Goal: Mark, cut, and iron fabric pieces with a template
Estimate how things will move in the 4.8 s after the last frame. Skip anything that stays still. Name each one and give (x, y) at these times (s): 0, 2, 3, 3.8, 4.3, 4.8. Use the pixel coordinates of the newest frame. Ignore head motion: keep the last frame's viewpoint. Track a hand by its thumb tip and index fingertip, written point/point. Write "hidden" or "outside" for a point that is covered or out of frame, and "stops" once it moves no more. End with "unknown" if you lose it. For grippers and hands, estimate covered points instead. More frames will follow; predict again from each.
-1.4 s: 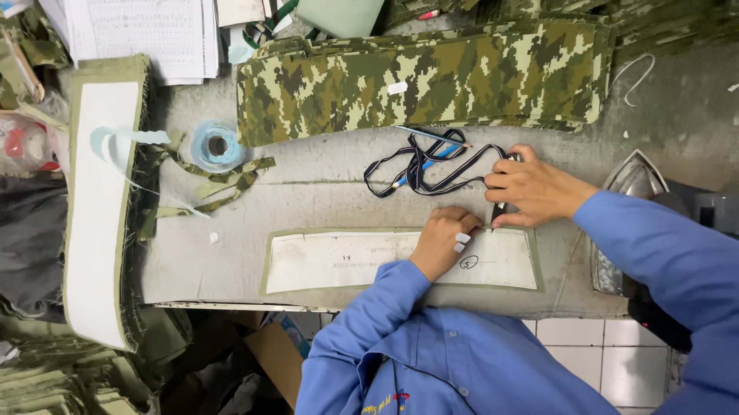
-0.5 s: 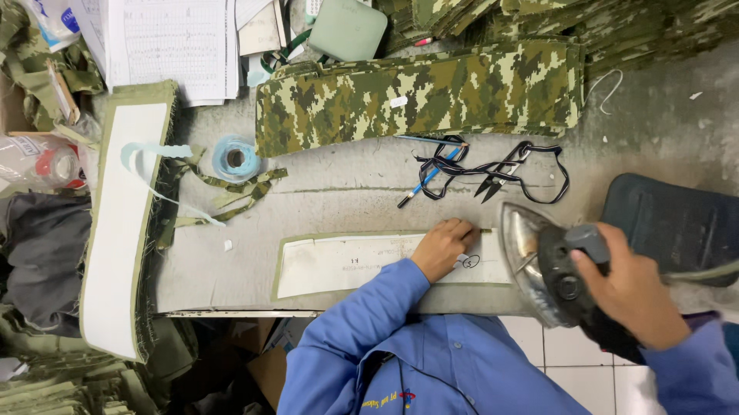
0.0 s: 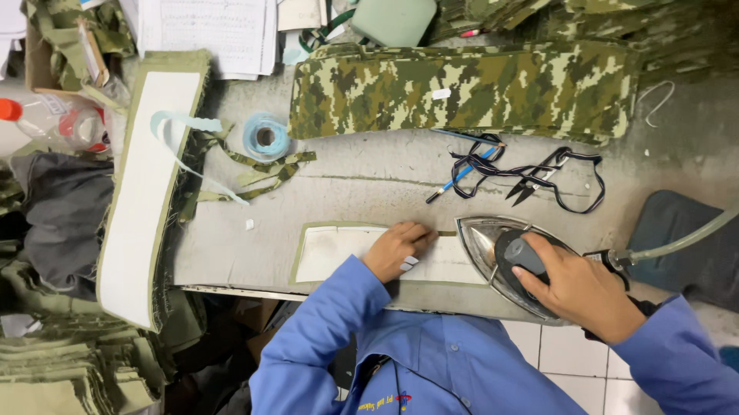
steam iron: (525, 267) hidden (653, 234) stops
white cardboard template: (416, 257) (434, 260) (439, 165) stops
camouflage fabric piece with white interfacing: (416, 261) (435, 272) (390, 268) (486, 87) (464, 90) (452, 88)
dark teal pencil: (468, 136) (468, 136) (468, 136) (468, 136) (476, 149) (446, 105)
small white label sticker: (411, 261) (294, 293) (282, 276) (333, 68) (378, 148) (411, 111)
small white label sticker: (406, 267) (298, 302) (285, 286) (333, 80) (380, 158) (382, 156)
left hand: (426, 243)/(437, 232) (317, 262)/(317, 261) (324, 249)/(304, 226) (360, 62)/(344, 61) (398, 122)/(393, 99) (394, 117)/(385, 96)

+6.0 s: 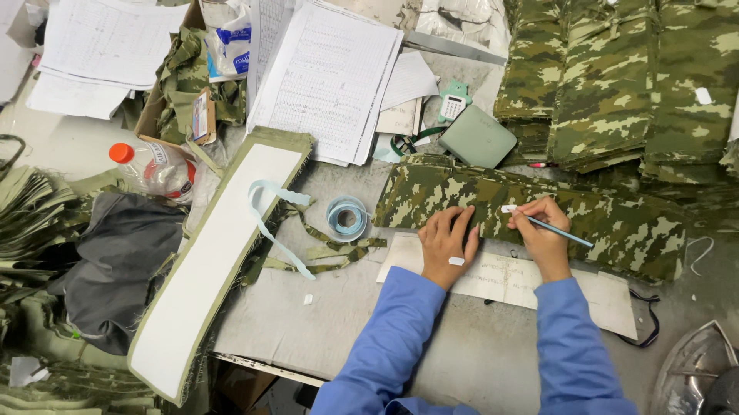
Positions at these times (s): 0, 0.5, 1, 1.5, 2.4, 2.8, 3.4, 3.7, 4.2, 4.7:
white cardboard template: (508, 279) (508, 279) (508, 279) (508, 279) (508, 279) (508, 279) (505, 282) (519, 327) (486, 375) (487, 374)
camouflage fabric piece with white interfacing: (216, 263) (216, 263) (216, 263) (211, 260) outside outside (479, 373) (479, 373) (470, 375) (470, 376)
dark teal pencil: (558, 231) (561, 232) (583, 230) (533, 273) (522, 255) stops
small white label sticker: (456, 261) (456, 262) (455, 260) (193, 287) outside (387, 411) (365, 262) (325, 315) (316, 365) (318, 369)
left hand: (476, 226)/(472, 209) (475, 225)/(472, 208) (475, 226)/(471, 211) (219, 257)/(188, 262) outside outside/(419, 403) (385, 256)/(377, 254) (373, 301)/(368, 284) (353, 345)/(347, 338) (357, 348)/(350, 342)
right hand: (514, 211)/(525, 216) (519, 210)/(529, 217) (535, 212)/(545, 217) (514, 285)/(514, 283) (525, 292)/(532, 269) outside (618, 295)/(640, 280) (647, 364)/(665, 342) outside/(598, 399) (599, 414)/(594, 396)

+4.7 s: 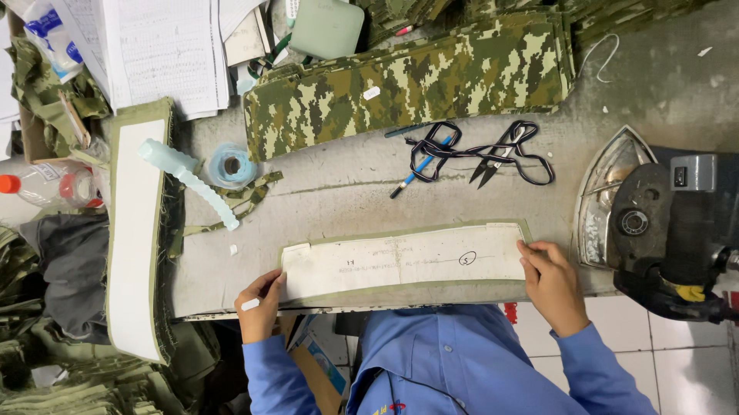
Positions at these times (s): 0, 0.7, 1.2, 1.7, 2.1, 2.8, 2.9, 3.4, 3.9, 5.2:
steam iron: (649, 217) (649, 217) (649, 217) (649, 217) (649, 217) (649, 217) (649, 217) (649, 217) (649, 217) (485, 256)
black thread snips with striped lanyard: (493, 161) (501, 153) (337, 215) (319, 217) (312, 225) (414, 215) (452, 195) (482, 198) (481, 206) (498, 159)
white cardboard template: (400, 259) (378, 276) (348, 280) (322, 281) (319, 283) (337, 280) (341, 277) (382, 263) (384, 262) (373, 266)
camouflage fabric piece with white interfacing: (400, 266) (402, 274) (385, 275) (366, 278) (364, 280) (376, 275) (375, 276) (392, 269) (394, 269) (383, 271)
small white label sticker: (249, 304) (268, 300) (273, 304) (268, 310) (269, 309) (285, 303) (304, 297) (442, 253) (449, 249) (400, 276)
left hand: (283, 277)/(279, 273) (284, 276)/(285, 274) (280, 276)/(281, 274) (274, 278)/(276, 276) (274, 279)/(275, 277) (282, 278)/(271, 269) (305, 266)/(290, 252) (453, 232)/(448, 233) (459, 229)/(460, 228) (416, 252)/(425, 236)
right hand: (525, 259)/(518, 244) (497, 158)/(488, 147) (322, 233)/(333, 208) (303, 236)/(308, 210) (298, 245)/(299, 221) (403, 234)/(407, 207) (440, 221)/(444, 191) (472, 216)/(478, 185) (473, 226)/(479, 196) (485, 268)/(482, 236)

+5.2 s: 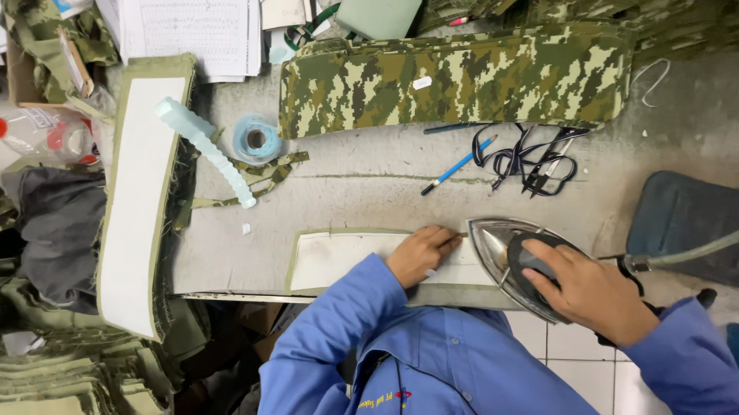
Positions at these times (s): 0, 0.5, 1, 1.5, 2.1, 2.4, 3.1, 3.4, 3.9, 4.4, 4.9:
steam iron: (533, 265) (430, 237) (422, 236) (375, 239) (627, 249) (695, 242) (662, 225) stops
white cardboard template: (410, 261) (414, 256) (418, 259) (403, 260) (427, 257) (431, 256) (426, 199) stops
camouflage fabric piece with white interfacing: (410, 265) (411, 262) (409, 264) (393, 268) (427, 264) (431, 263) (434, 260) (428, 264) (567, 191) (472, 69) (451, 82)
bright blue pencil with black cap: (458, 166) (458, 166) (458, 166) (458, 166) (458, 166) (458, 166) (463, 167) (473, 135) (630, 249) (625, 63) (421, 101)
small white label sticker: (431, 273) (332, 268) (324, 264) (295, 278) (312, 285) (294, 287) (293, 276) (263, 291) (372, 222) (323, 71) (373, 125)
left hand: (450, 250)/(461, 236) (353, 245)/(362, 237) (343, 235)/(339, 236) (323, 258)/(313, 236) (323, 253)/(311, 243) (310, 255)/(306, 247) (306, 249)/(278, 240) (302, 264)/(294, 274) (420, 211)/(432, 194) (355, 58)/(340, 56) (377, 63)/(369, 31)
right hand: (532, 277)/(529, 244) (406, 256)/(389, 228) (404, 258)/(388, 228) (350, 264)/(335, 238) (648, 235)/(660, 208) (705, 202)/(708, 202) (466, 162)/(463, 161) (487, 144)/(483, 134) (531, 210)/(550, 206) (592, 88)/(649, 64) (376, 124)/(383, 114)

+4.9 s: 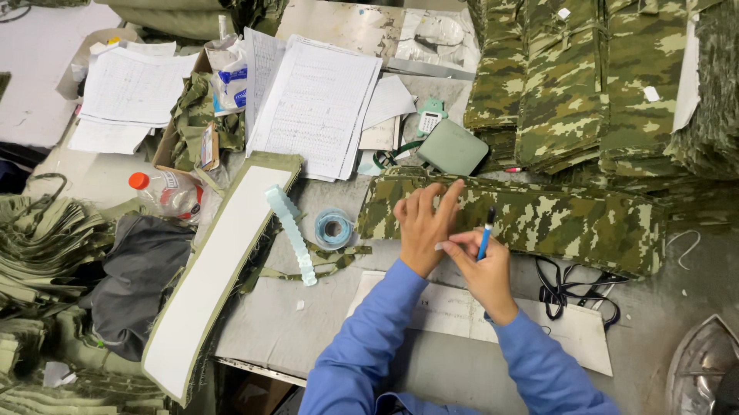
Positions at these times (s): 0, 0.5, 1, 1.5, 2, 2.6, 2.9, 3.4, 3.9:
bright blue pencil with black cap: (486, 236) (521, 197) (550, 228) (550, 234) (551, 238) (476, 252) stops
small white label sticker: (439, 246) (497, 216) stops
left hand: (454, 203)/(455, 182) (433, 244)/(423, 213) (429, 243)/(424, 211) (428, 244)/(424, 213) (428, 245)/(423, 214) (308, 187)/(311, 175) (190, 207)/(193, 201) (407, 334)/(407, 313) unknown
right hand: (447, 247)/(453, 240) (506, 213)/(518, 217) (501, 221)/(507, 222) (502, 222)/(509, 225) (505, 224)/(511, 228) (408, 309)/(407, 295) outside (366, 289)/(354, 283) (490, 163)/(488, 163)

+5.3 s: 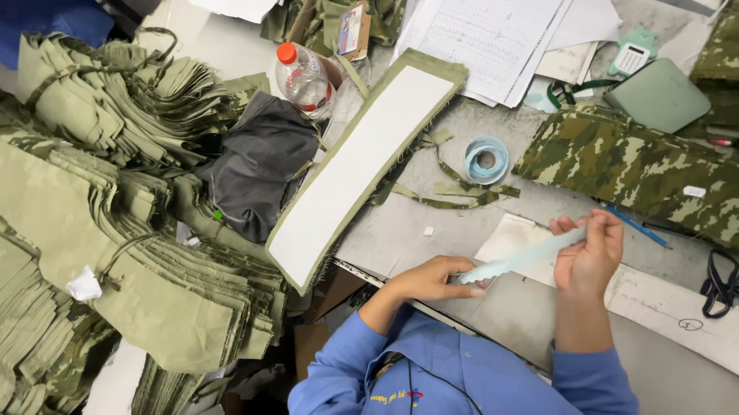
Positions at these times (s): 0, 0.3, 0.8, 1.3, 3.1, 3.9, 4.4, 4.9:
light blue label backing strip: (522, 256) (475, 250) (515, 271) outside hidden hidden hidden (532, 219)
left hand: (472, 286)/(482, 285) (461, 225)/(468, 245) (510, 263)/(511, 270) outside outside (370, 218)/(342, 212) (376, 197)/(340, 187) (506, 218)/(510, 206)
right hand: (597, 219)/(593, 218) (483, 251)/(488, 228) (550, 271)/(548, 254) outside outside (660, 375)/(656, 373) unknown

